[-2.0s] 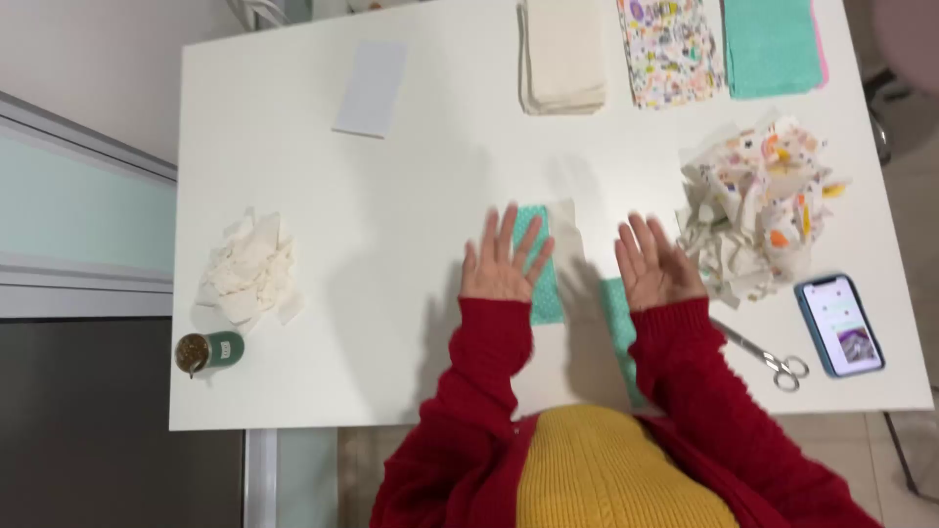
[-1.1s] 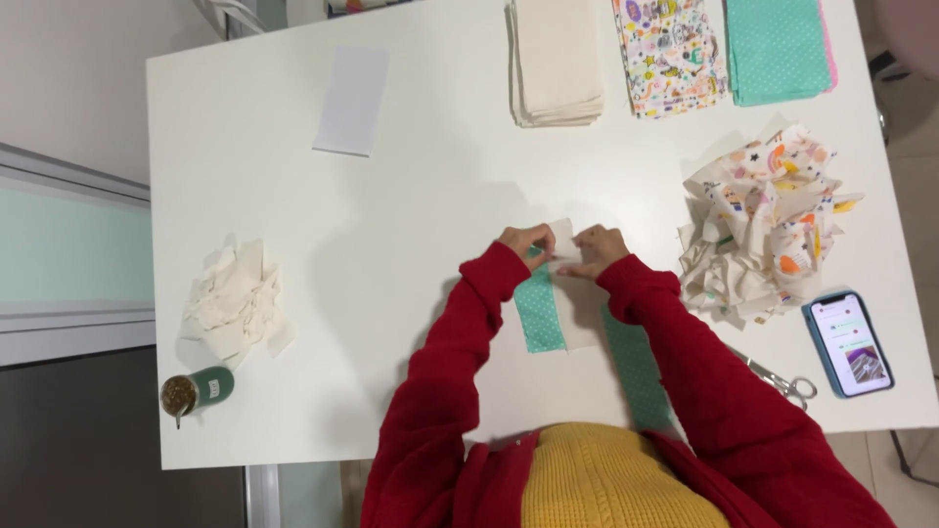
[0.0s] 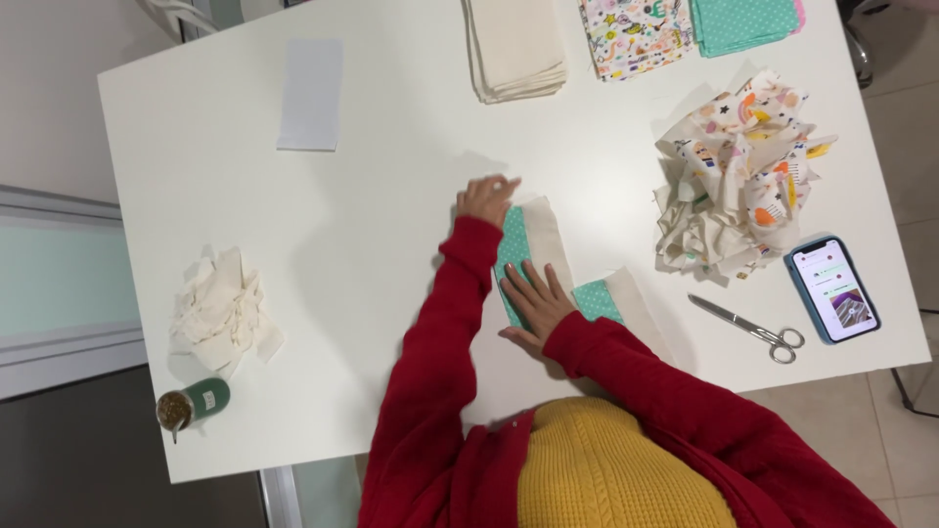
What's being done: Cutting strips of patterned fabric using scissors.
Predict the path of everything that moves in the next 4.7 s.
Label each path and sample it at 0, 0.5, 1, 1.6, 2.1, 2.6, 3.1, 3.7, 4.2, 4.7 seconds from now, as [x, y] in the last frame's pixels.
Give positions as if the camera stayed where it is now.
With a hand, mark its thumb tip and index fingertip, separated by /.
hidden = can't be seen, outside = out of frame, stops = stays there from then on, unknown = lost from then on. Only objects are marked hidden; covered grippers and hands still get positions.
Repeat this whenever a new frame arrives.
teal dotted and cream fabric piece: [531, 252] [534, 272] [530, 267] [527, 254] [527, 254] hidden hidden hidden hidden hidden
teal dotted and cream fabric piece: [613, 305] [613, 305] [613, 305] [638, 345] [574, 321] [533, 277] [438, 248] [426, 258] stops
metal scissors: [748, 327] [748, 327] [748, 327] [748, 327] [748, 327] [748, 327] [748, 327] [748, 327] [748, 327] [731, 314]
long chain of colorful printed fabric: [737, 176] [737, 176] [737, 176] [737, 176] [737, 176] [737, 176] [726, 162] [697, 136] [672, 113] [665, 194]
left hand: [512, 204]/[521, 192] [546, 281]/[542, 236] [544, 281]/[534, 228] [604, 298]/[611, 279] [558, 260]/[558, 241] [535, 240]/[530, 209] [457, 257]/[441, 219] [649, 266]/[623, 181] [705, 305]/[706, 253] [547, 286]/[523, 272]
right hand: [504, 334]/[506, 278] [568, 229]/[556, 201] [632, 240]/[624, 214] [647, 328]/[666, 289] [583, 334]/[585, 326] [543, 302]/[541, 293] [730, 199]/[779, 170] unknown

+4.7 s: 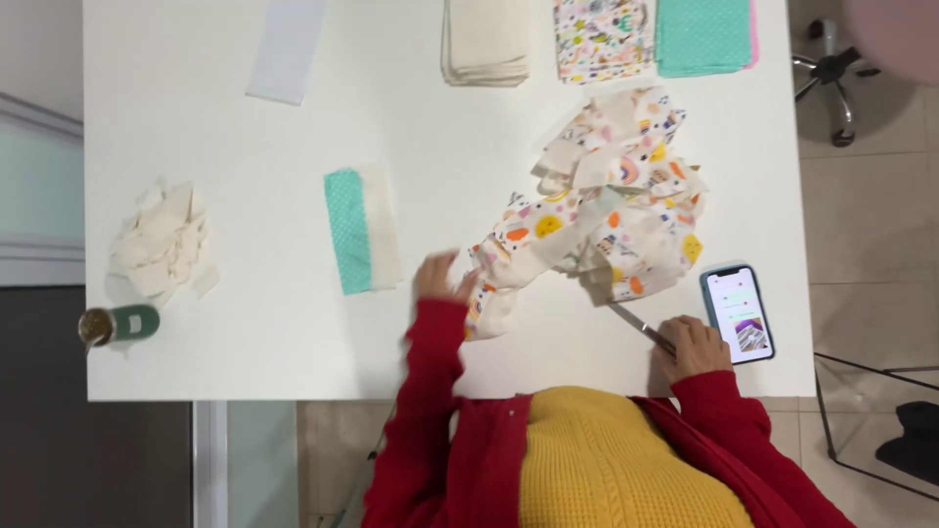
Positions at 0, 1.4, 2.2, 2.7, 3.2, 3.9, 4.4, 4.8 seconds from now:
metal scissors: [650, 331] [615, 241] [682, 175] [805, 122] [733, 187] [568, 359] [547, 345] [529, 325]
long chain of colorful printed fabric: [609, 205] [616, 176] [606, 179] [603, 212] [615, 173] [608, 180] stops
sun-print and cream fabric piece: hidden hidden hidden hidden [481, 299] [491, 307] [478, 324] [479, 330]
left hand: [478, 274]/[458, 256] [533, 273]/[522, 267] [421, 324]/[440, 292] [345, 382]/[355, 339] [464, 303]/[472, 274] [486, 291]/[481, 272] [499, 300]/[497, 288] [501, 303]/[500, 298]
right hand: [655, 346]/[667, 325] [614, 239]/[607, 264] [657, 161]/[678, 151] [838, 86]/[830, 85] [709, 196]/[718, 199] [564, 380]/[556, 388] [567, 385]/[549, 362] [541, 353]/[544, 358]

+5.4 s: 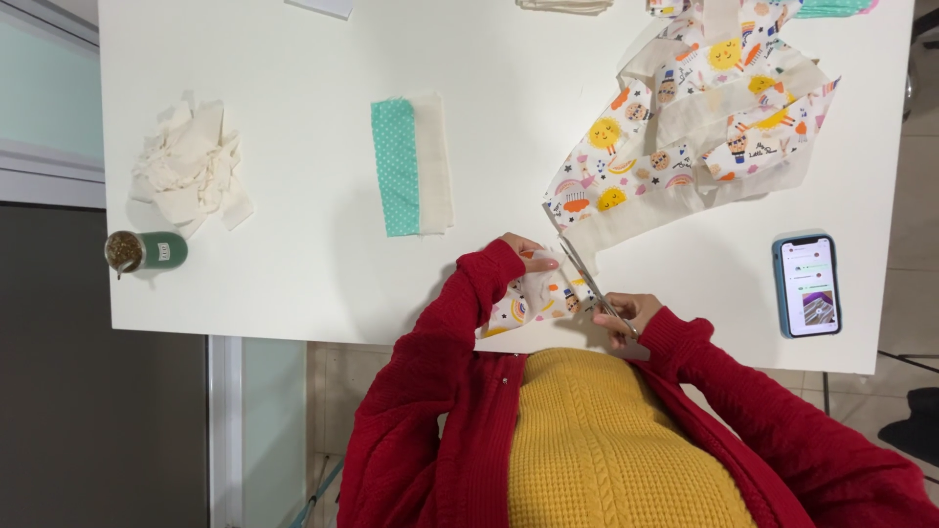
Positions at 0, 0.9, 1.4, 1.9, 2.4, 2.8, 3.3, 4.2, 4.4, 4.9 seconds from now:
metal scissors: [594, 289] [524, 258] [550, 303] [537, 343] [511, 330] [500, 349] [488, 336] [477, 325] [452, 302] [455, 305]
sun-print and cream fabric piece: [525, 293] [426, 319] [421, 313] [429, 308] [430, 310] [427, 314] [425, 314] [392, 314] [403, 311] [401, 311]
left hand: [554, 267]/[551, 260] [381, 287]/[386, 279] [373, 267]/[368, 262] [371, 262]/[365, 257] [371, 278]/[370, 273] [370, 279]/[369, 276] [366, 280]/[366, 277] [438, 325]/[441, 290] [404, 311]/[406, 275] [410, 318]/[383, 276]
right hand: [594, 319]/[595, 322] [518, 312]/[503, 261] [549, 339]/[564, 327] [543, 364]/[554, 373] [498, 360]/[507, 367] [485, 377]/[495, 385] [471, 360]/[485, 372] [454, 353]/[463, 332] [440, 332]/[449, 286] [449, 331]/[463, 281]

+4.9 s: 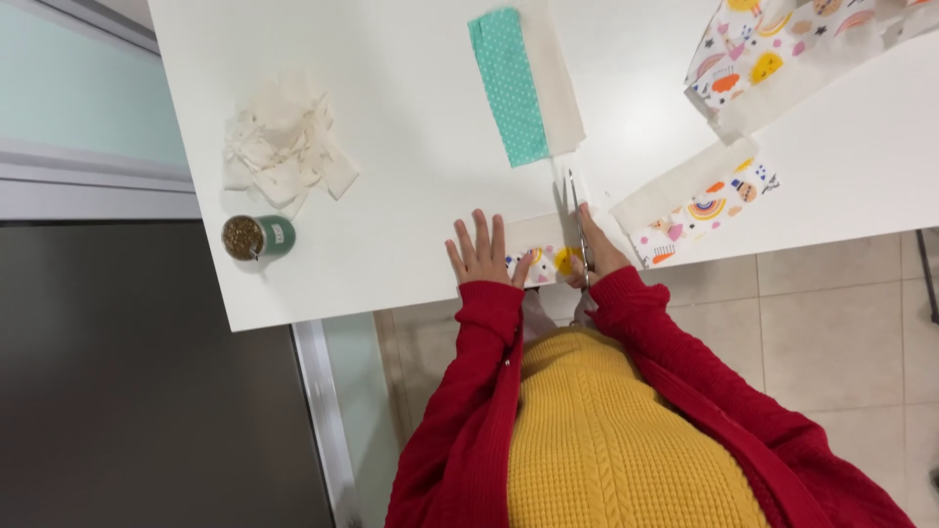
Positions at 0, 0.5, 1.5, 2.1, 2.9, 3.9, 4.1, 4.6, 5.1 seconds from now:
metal scissors: [580, 235] [637, 278] [603, 280] [601, 282] [598, 271] [746, 227] [715, 243] [797, 199] [754, 156]
sun-print and cream fabric piece: [524, 252] [527, 259] [521, 261] [518, 260] hidden [483, 245] stops
rainbow-print and cream fabric piece: [694, 202] [694, 202] [694, 202] [694, 202] [694, 202] [690, 209] [677, 220] [654, 209] [658, 210]
left hand: [532, 259]/[497, 220] [576, 266]/[572, 224] [579, 265]/[563, 220] [577, 265]/[559, 221] unknown
right hand: [578, 264]/[585, 207] [626, 311]/[630, 309] [590, 311]/[603, 314] [588, 313]/[601, 318] [582, 299]/[597, 311] [715, 251]/[715, 236] [710, 270]/[708, 248] [796, 234]/[798, 233] [766, 191]/[775, 181]

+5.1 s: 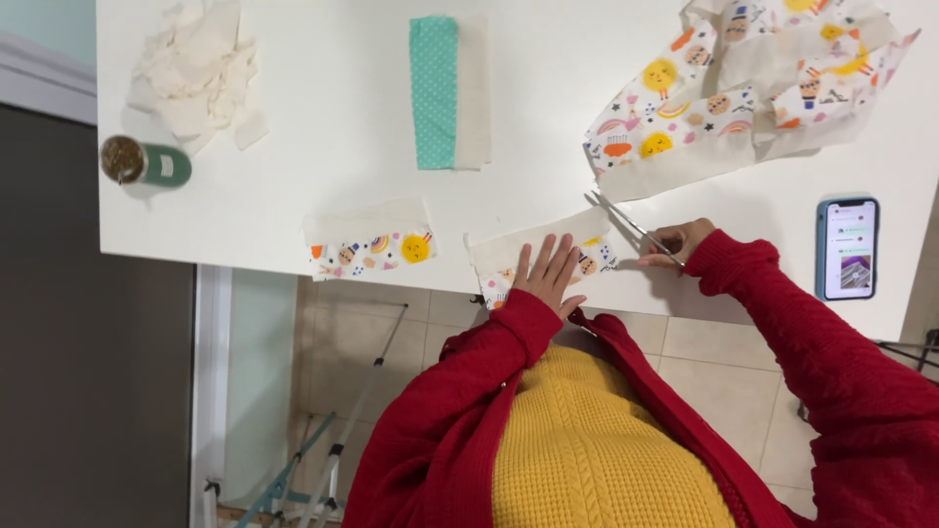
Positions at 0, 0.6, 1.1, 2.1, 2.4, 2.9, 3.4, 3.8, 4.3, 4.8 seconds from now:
metal scissors: [640, 230] [643, 226] [574, 274] [881, 320] [904, 273] [779, 361] [760, 363] [745, 362] stops
rainbow-print and cream fabric piece: [543, 257] [542, 254] [539, 256] [549, 251] [533, 252] [675, 266] [695, 281] [663, 279] [663, 278] [675, 281]
left hand: [582, 297]/[574, 246] [581, 298]/[573, 245] [516, 248]/[487, 201] [626, 239]/[652, 200] [544, 278]/[563, 252] [668, 300]/[671, 257] [702, 326]/[717, 279] [677, 328]/[696, 281] [686, 326]/[711, 279] [692, 319]/[725, 293]
right hand: [639, 266]/[653, 259] [644, 264]/[658, 252] [596, 310]/[573, 258] [845, 346]/[861, 326] [871, 307]/[895, 265] [769, 385]/[767, 381] [742, 387]/[746, 392] [730, 383]/[732, 389] stops

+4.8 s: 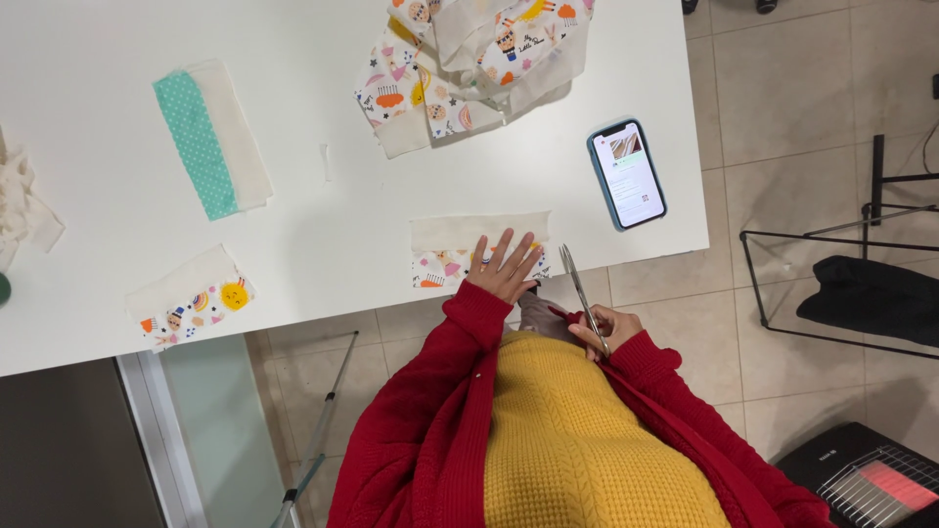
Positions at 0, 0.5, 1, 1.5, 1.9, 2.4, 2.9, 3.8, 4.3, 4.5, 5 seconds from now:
metal scissors: [585, 302] [583, 302] [574, 302] [574, 298] [553, 272] [547, 262] [548, 263] [543, 246] [430, 216] [340, 207] [228, 218]
rainbow-print and cream fabric piece: [480, 251] [478, 254] [471, 251] [477, 248] [474, 249] [470, 250] [469, 252] [455, 255] [406, 266] [319, 289] [209, 295]
left hand: [531, 280]/[539, 247] [512, 265]/[537, 253] [526, 274]/[527, 238] [520, 271]/[505, 227] [520, 271]/[501, 228] [520, 272]/[497, 229] [520, 271]/[497, 229] [501, 273]/[472, 229] [406, 265]/[392, 253] [298, 286]/[284, 280] [185, 301]/[144, 292]
right hand: [571, 327]/[582, 333] [570, 327]/[581, 333] [559, 326]/[571, 331] [561, 324]/[568, 329] [536, 301]/[549, 305] [529, 291]/[545, 297] [532, 293]/[547, 299] [528, 274]/[538, 278] [439, 236]/[426, 210] [344, 224]/[358, 221] [254, 261]/[257, 229]

